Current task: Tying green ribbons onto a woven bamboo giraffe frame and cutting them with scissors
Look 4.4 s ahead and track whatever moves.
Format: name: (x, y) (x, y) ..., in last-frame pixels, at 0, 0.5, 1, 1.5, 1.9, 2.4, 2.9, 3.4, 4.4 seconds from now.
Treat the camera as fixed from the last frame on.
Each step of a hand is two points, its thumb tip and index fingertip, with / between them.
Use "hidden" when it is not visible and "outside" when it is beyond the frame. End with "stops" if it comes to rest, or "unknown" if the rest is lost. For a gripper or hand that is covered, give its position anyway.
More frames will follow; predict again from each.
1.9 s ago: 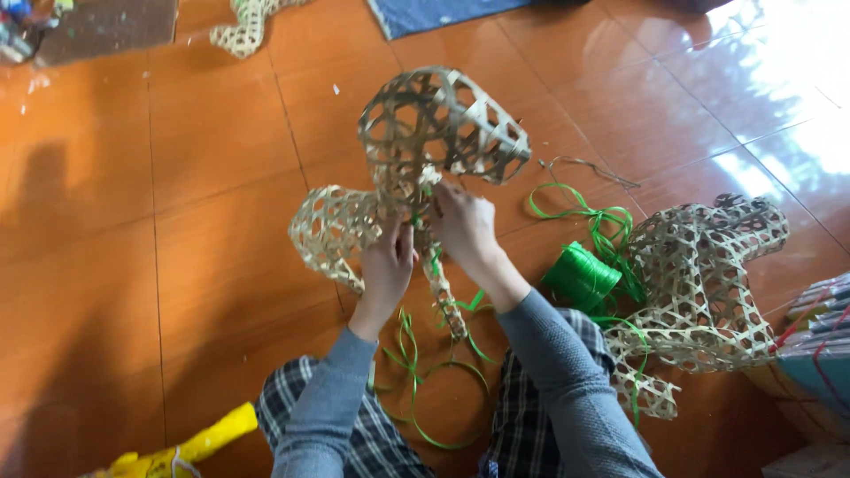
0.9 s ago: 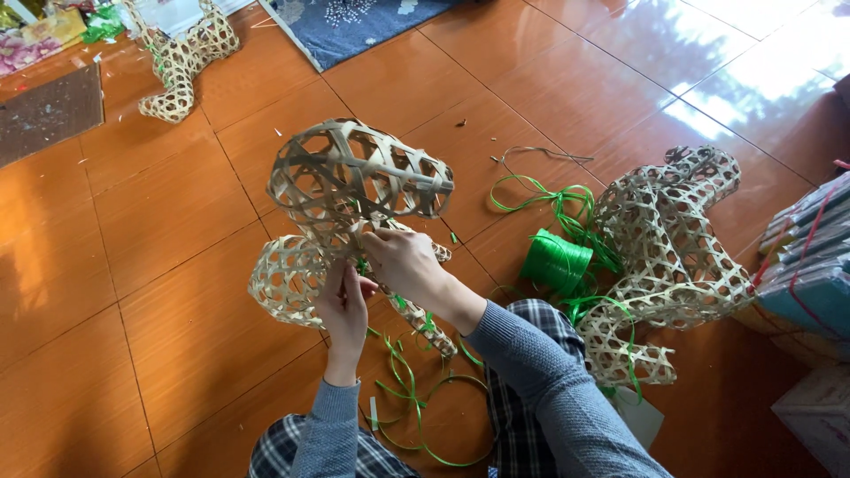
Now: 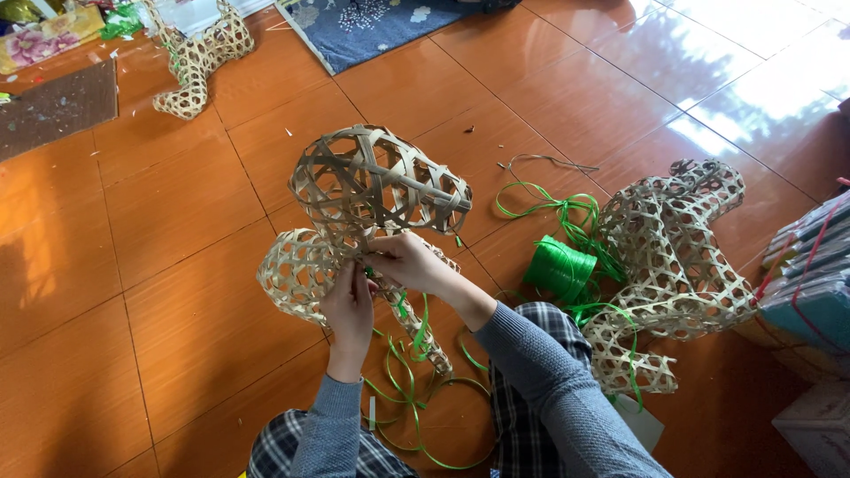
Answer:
green ribbon strip: (422, 319) (421, 322) (419, 318) (376, 312) (372, 271) (353, 318) (338, 320) (326, 321) (353, 335)
left hand: (358, 271)/(361, 256) (343, 274)/(347, 288) (349, 280)/(352, 297) (363, 275)/(362, 273) (372, 281)/(368, 275) (370, 278)/(367, 270) (363, 279)/(363, 276) (367, 280)/(366, 282) (364, 283)/(358, 280)
right hand: (362, 260)/(358, 264) (363, 261)/(359, 251) (368, 264)/(371, 250) (373, 268)/(368, 258) (377, 287)/(383, 286) (371, 275)/(364, 270) (379, 272)/(354, 264) (376, 282)/(358, 271) (371, 273)/(342, 271)

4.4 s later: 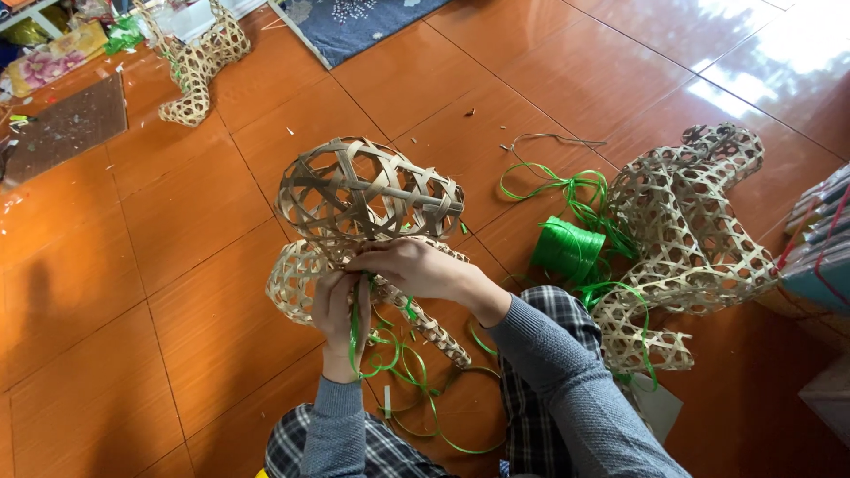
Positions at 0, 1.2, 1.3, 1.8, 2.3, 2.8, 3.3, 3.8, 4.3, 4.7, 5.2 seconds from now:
green ribbon strip: (356, 325) (353, 336) (351, 322) (339, 321) (364, 313) (393, 305) (454, 293) (461, 288) (457, 291) (454, 297) (446, 286)
left hand: (365, 274)/(358, 272) (379, 278)/(372, 293) (374, 274)/(374, 287) (365, 271)/(373, 286) (375, 271)/(374, 283) (369, 272)/(371, 266) (371, 277)/(375, 271) (367, 270)/(374, 263) (357, 268)/(355, 260) (360, 273)/(363, 264) (358, 275)/(353, 267)
right hand: (369, 264)/(340, 265) (376, 252)/(384, 250) (380, 250)/(384, 251) (376, 260)/(371, 267) (395, 265)/(377, 259) (381, 272)/(371, 269) (363, 284)/(344, 281) (384, 264)/(369, 268) (376, 272)/(368, 277) (376, 269)/(371, 275) (368, 268)/(363, 274)

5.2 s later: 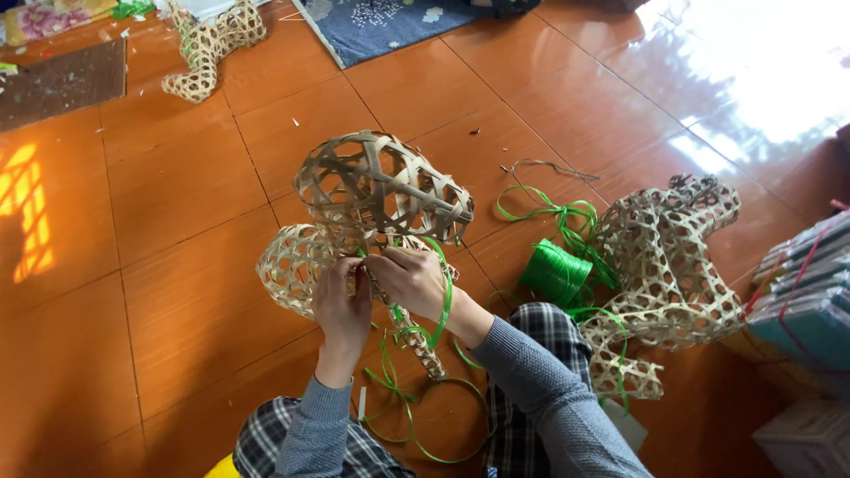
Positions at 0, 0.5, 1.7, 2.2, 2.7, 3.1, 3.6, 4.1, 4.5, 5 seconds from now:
woven bamboo giraffe frame: (356, 226) (351, 233) (361, 231) (378, 229) (402, 236) (387, 233) (371, 233) (353, 243) (351, 234) (357, 231)
green ribbon strip: (446, 289) (454, 298) (466, 342) (420, 371) (406, 320) (412, 325) (417, 355) (366, 377) (358, 376) (358, 373)
gold-handled scissors: hidden hidden hidden hidden hidden (555, 348) (558, 412) (456, 336) (398, 302) (396, 292)
left hand: (359, 269)/(357, 259) (362, 270)/(358, 267) (380, 277)/(370, 287) (383, 272)/(377, 275) (385, 271)/(375, 289) (376, 270)/(370, 277) (373, 280)/(368, 283) (362, 284)/(360, 283) stops
right hand: (375, 261)/(368, 267) (369, 269)/(359, 267) (387, 306)/(389, 305) (525, 441)/(503, 435) (544, 420)/(542, 423) (557, 393)/(562, 360) (547, 417)/(549, 411) (455, 363)/(441, 349) (413, 304)/(386, 293) (406, 307)/(386, 303)

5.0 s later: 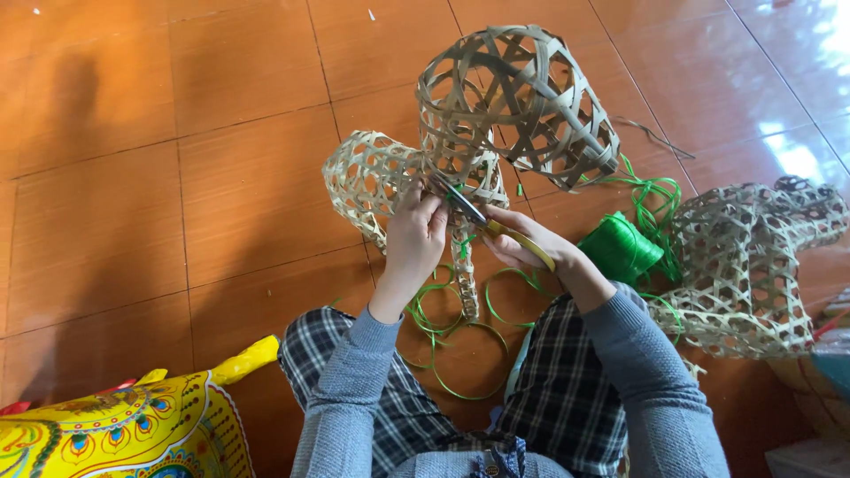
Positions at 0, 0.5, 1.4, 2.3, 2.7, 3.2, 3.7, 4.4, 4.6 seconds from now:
woven bamboo giraffe frame: (454, 149) (458, 159) (458, 159) (461, 158) (474, 169) (474, 167) stops
green ribbon strip: (422, 295) (410, 256) (452, 268) (475, 258) (488, 245) (486, 241) (458, 277) (450, 282) (453, 284)
gold-handled scissors: (489, 224) (457, 295) (434, 365) stops
left hand: (444, 206)/(442, 208) (399, 195)/(401, 202) (443, 266)/(440, 269) (455, 226)/(460, 216) (467, 231)/(471, 240) (459, 235)/(469, 230) (463, 227)/(470, 233) (463, 227)/(460, 239) (461, 228)/(463, 238)
right hand: (496, 242)/(468, 232) (454, 316)/(459, 305) (464, 274)/(465, 266) (470, 256)/(476, 257) (475, 242)/(490, 241) (475, 239)/(501, 229) (479, 237)/(480, 242) stops

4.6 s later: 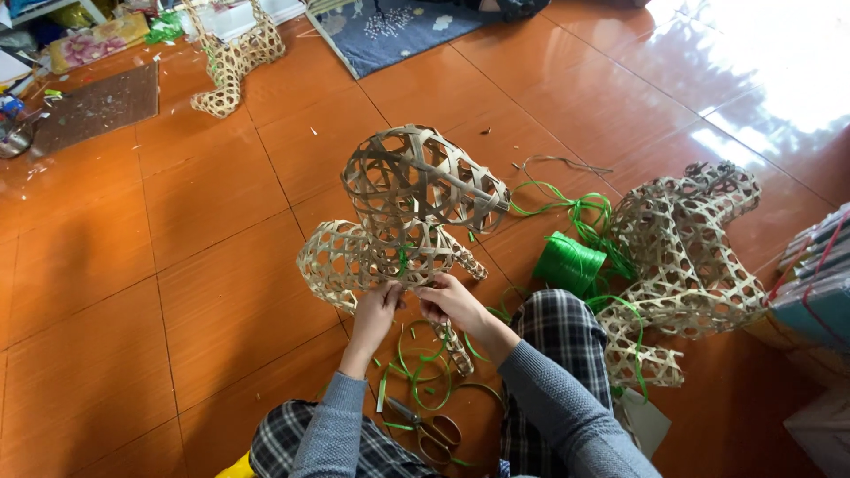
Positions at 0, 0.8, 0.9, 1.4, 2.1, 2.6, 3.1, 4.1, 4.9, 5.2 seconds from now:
woven bamboo giraffe frame: (396, 231) (406, 230) (408, 227) (420, 226) (421, 225) (431, 220) stops
green ribbon strip: (405, 339) (412, 342) (410, 342) (411, 295) (388, 270) (395, 270) (420, 283) (420, 317) (361, 313) (352, 317)
left hand: (401, 286)/(407, 295) (391, 280)/(387, 283) (390, 282)/(387, 282) (385, 276)/(387, 272) (370, 273)/(374, 273) (372, 271)/(378, 277) (402, 278)/(406, 293) (421, 283)/(420, 282) (418, 281)/(415, 281) (412, 281)/(407, 283)
right hand: (416, 290)/(418, 294) (411, 283)/(416, 329) (411, 282)/(412, 327) (415, 299)/(411, 284) (418, 296)/(421, 274) (425, 287)/(421, 276) (425, 295)/(426, 276) (402, 275)/(388, 259) (419, 285)/(411, 276) (420, 289)/(416, 283)

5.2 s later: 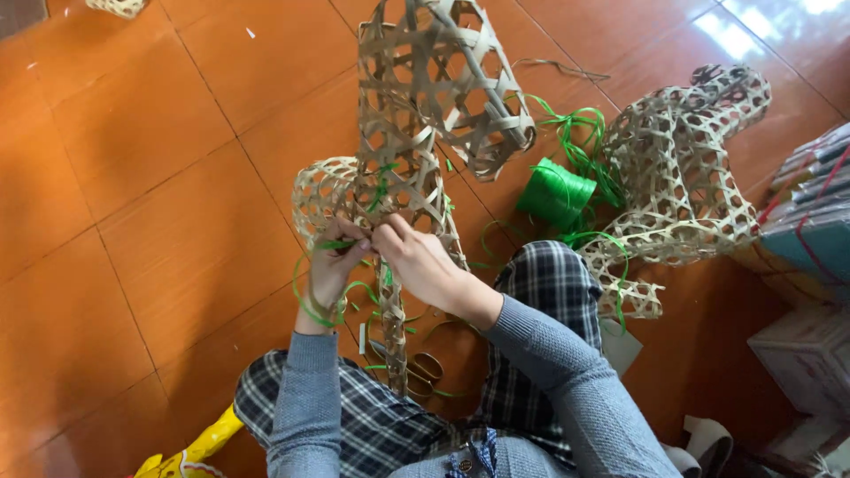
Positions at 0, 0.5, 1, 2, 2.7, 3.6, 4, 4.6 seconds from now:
woven bamboo giraffe frame: (396, 173) (396, 162) (385, 169) (383, 168) (390, 164) (369, 155) (401, 174) (409, 167)
green ribbon strip: (305, 285) (391, 283) (373, 294) (296, 283) (360, 253) (363, 277) (372, 267) (429, 269)
left hand: (373, 238)/(368, 239) (366, 245)/(370, 244) (351, 233)/(360, 226) (362, 231)/(343, 246) (371, 233)/(372, 248) (363, 237)/(356, 244) (368, 244)/(372, 235) (377, 243)/(380, 236)
right hand: (383, 247)/(378, 240) (385, 238)/(380, 233) (389, 245)/(369, 230) (390, 246)/(392, 240) (375, 257)/(372, 242) (364, 259)/(366, 253) (380, 254)/(379, 250) (373, 243)/(339, 220)

